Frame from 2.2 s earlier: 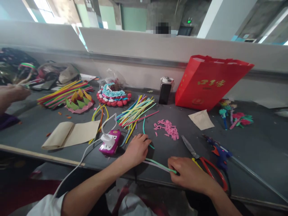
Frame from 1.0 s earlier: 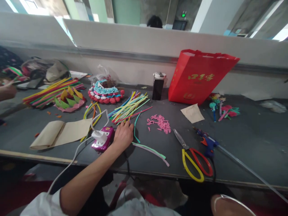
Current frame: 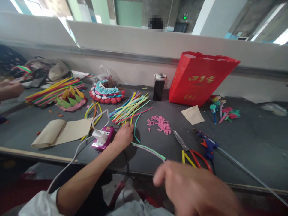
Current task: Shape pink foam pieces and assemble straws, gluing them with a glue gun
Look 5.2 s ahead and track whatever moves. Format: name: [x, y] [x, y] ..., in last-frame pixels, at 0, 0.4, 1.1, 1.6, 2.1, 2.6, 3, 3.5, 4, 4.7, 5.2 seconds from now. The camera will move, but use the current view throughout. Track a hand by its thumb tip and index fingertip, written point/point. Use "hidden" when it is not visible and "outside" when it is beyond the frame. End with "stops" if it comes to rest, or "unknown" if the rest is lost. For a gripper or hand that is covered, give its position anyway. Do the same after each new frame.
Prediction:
light blue pipe cleaner: hidden hidden hidden hidden hidden hidden hidden [126, 114] [123, 131] [170, 131] [162, 140]
left hand: [129, 133]/[135, 128] [126, 118]/[127, 117] [127, 121]/[126, 122] [125, 120]/[125, 122] [123, 116]/[123, 116] [124, 115]/[123, 114] [123, 115]/[124, 114] [125, 117]/[124, 118] [118, 142]/[115, 144] [153, 151]/[151, 153] [148, 148]/[148, 153]
right hand: [169, 205]/[166, 205] [153, 151]/[152, 152] [152, 150]/[152, 153] [151, 153]/[150, 151] [151, 153]/[150, 151] [158, 153]/[156, 149] [157, 153]/[159, 153] [157, 152]/[158, 152] [156, 151]/[158, 152] [167, 138]/[162, 135] [165, 136]/[162, 139]

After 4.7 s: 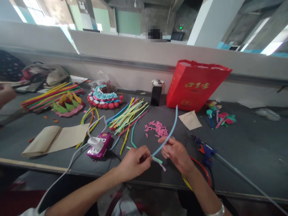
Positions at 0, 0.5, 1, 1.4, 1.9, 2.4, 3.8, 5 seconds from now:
light blue pipe cleaner: [168, 138] [159, 149] [156, 152] [149, 138] [132, 125] [133, 126] hidden [135, 126]
left hand: [150, 159]/[148, 162] [146, 156]/[146, 162] [147, 161]/[147, 165] [142, 146]/[141, 149] [131, 128]/[132, 130] [130, 129]/[131, 127] [130, 118]/[125, 114] [130, 121]/[131, 121]
right hand: [165, 146]/[160, 142] [163, 144]/[161, 146] [163, 146]/[161, 147] [157, 150]/[156, 151] [154, 153]/[153, 155] [158, 161]/[156, 157] [156, 158]/[155, 160] [155, 158]/[155, 160]

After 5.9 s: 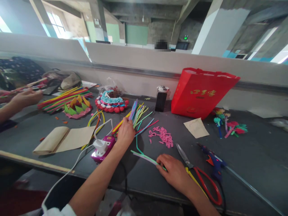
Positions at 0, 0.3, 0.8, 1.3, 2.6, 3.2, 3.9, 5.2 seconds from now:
purple pipe cleaner: hidden hidden [132, 123] [135, 130] [154, 159] [150, 160] [150, 160] [142, 169]
left hand: [129, 127]/[132, 124] [128, 126]/[131, 124] [132, 131]/[132, 126] [133, 132]/[133, 128] [150, 166]/[152, 173] [149, 164]/[151, 169] [148, 162]/[151, 164] [152, 165]/[152, 166]
right hand: [159, 165]/[159, 167] [159, 165]/[159, 167] [142, 134]/[140, 139] [133, 129]/[136, 134] [162, 155]/[156, 149] [161, 157]/[160, 156] [163, 155]/[160, 155] [157, 162]/[153, 161]

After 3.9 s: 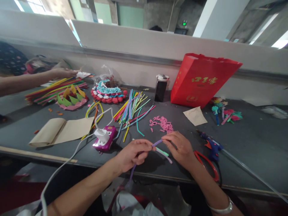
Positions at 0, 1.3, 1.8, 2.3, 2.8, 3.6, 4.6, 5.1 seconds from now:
purple pipe cleaner: [153, 146] [145, 155] [140, 158] [138, 159] [138, 160] [151, 154] stops
left hand: [152, 147]/[154, 150] [156, 150]/[155, 151] [154, 150]/[152, 153] [152, 153]/[152, 153] [152, 152]/[151, 154] [152, 149]/[150, 158] [153, 153]/[152, 159] [154, 154]/[153, 158]
right hand: [165, 141]/[162, 140] [160, 147]/[156, 147] [156, 151]/[151, 148] [158, 152]/[149, 149] [156, 154]/[151, 151] [154, 153]/[155, 155] [157, 152]/[157, 155] [158, 151]/[157, 153]

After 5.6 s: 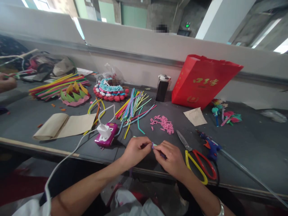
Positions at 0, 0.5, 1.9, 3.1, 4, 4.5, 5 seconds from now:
left hand: [151, 145]/[152, 150] [153, 147]/[153, 151] [154, 149]/[154, 153] [153, 152]/[155, 156] [154, 148]/[154, 151] [151, 145]/[153, 149] [152, 152]/[150, 158]

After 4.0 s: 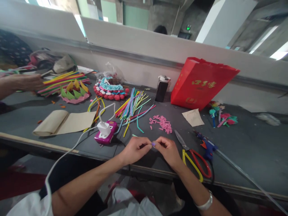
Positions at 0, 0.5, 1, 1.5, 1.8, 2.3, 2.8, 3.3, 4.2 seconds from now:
purple pipe cleaner: [153, 145] [152, 143] [152, 148] [156, 151] [155, 146] [155, 143] [155, 150] [156, 198] [162, 193]
left hand: [152, 146]/[152, 149] [149, 144]/[152, 147] [150, 150]/[149, 156] [153, 152]/[155, 156] [152, 148]/[153, 150] [151, 146]/[153, 144] [151, 153]/[153, 153] [160, 195]/[153, 193] [162, 205]/[157, 213]
right hand: [154, 143]/[156, 149] [153, 147]/[155, 155] [154, 147]/[154, 150] [155, 146]/[156, 150] [154, 143]/[158, 151] [160, 138]/[157, 147] [157, 149]/[157, 156] [162, 191]/[163, 196] [167, 205]/[166, 212]

